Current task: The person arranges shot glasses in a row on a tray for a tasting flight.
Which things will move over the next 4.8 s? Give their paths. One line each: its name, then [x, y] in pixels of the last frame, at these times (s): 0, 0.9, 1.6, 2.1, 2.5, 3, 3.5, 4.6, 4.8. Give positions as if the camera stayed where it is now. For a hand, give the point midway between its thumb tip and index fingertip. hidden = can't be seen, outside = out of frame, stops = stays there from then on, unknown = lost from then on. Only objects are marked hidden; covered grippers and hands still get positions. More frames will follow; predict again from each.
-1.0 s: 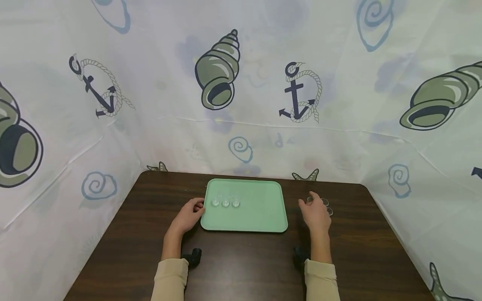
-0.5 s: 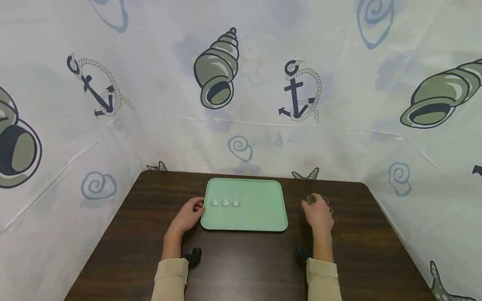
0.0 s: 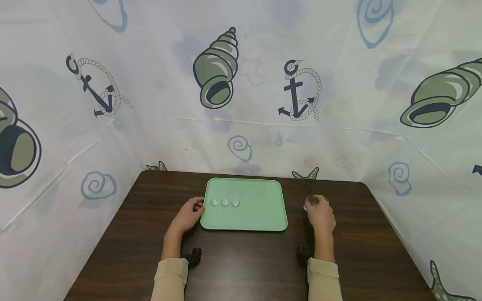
clear shot glass: [310, 203] [308, 204] [306, 203] [303, 201] [298, 199] [282, 198] [267, 198] [248, 199] [246, 199]
right hand: [304, 199] [299, 201] [299, 200] [297, 198] [292, 195] [274, 193] [259, 193] [239, 197] [238, 198]

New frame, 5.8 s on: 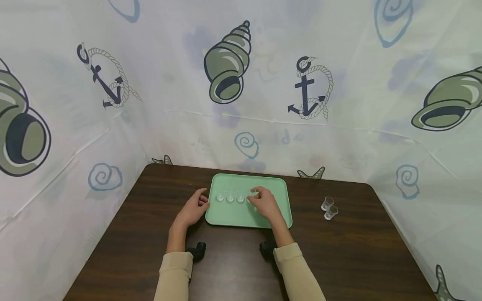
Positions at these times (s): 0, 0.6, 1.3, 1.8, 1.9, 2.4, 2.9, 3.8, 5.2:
right hand: [242, 194] [248, 195] [264, 196] [285, 191] [287, 191] [304, 192] [323, 194] [326, 205] [325, 208]

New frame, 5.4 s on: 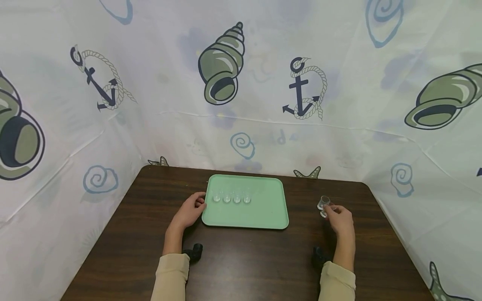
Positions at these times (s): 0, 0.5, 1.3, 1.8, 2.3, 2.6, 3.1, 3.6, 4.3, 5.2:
clear shot glass: [325, 212] [325, 208] [307, 194] [297, 192] [282, 192] [273, 194] [264, 196] [259, 198] stops
right hand: [321, 207] [321, 204] [300, 191] [291, 188] [274, 187] [266, 189] [256, 192] [250, 194] [249, 196] [261, 196]

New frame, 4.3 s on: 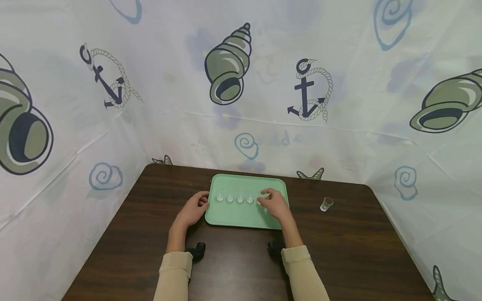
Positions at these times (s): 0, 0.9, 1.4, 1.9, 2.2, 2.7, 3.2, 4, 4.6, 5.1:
right hand: [253, 196] [264, 196] [280, 190] [298, 192] [308, 194] [321, 197] [328, 201] [323, 205] [320, 202] [315, 202]

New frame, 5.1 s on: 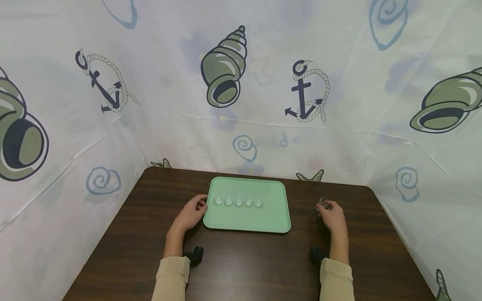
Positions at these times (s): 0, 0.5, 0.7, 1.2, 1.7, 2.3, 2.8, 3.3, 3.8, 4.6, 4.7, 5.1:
clear shot glass: [322, 204] [321, 205] [320, 205] [320, 205] [317, 203] [305, 200] [296, 199] [287, 200] [278, 202] [272, 202] stops
right hand: [315, 204] [314, 204] [313, 204] [313, 203] [309, 201] [296, 199] [288, 197] [278, 198] [270, 199] [265, 199] stops

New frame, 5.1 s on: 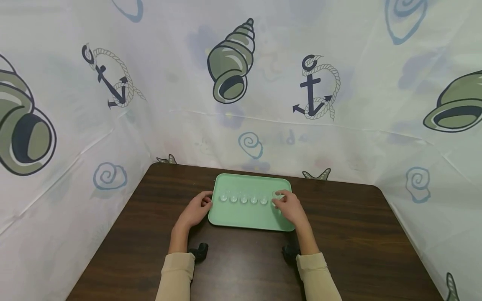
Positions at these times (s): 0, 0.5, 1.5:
right hand: [268, 196] [267, 197] [278, 198]

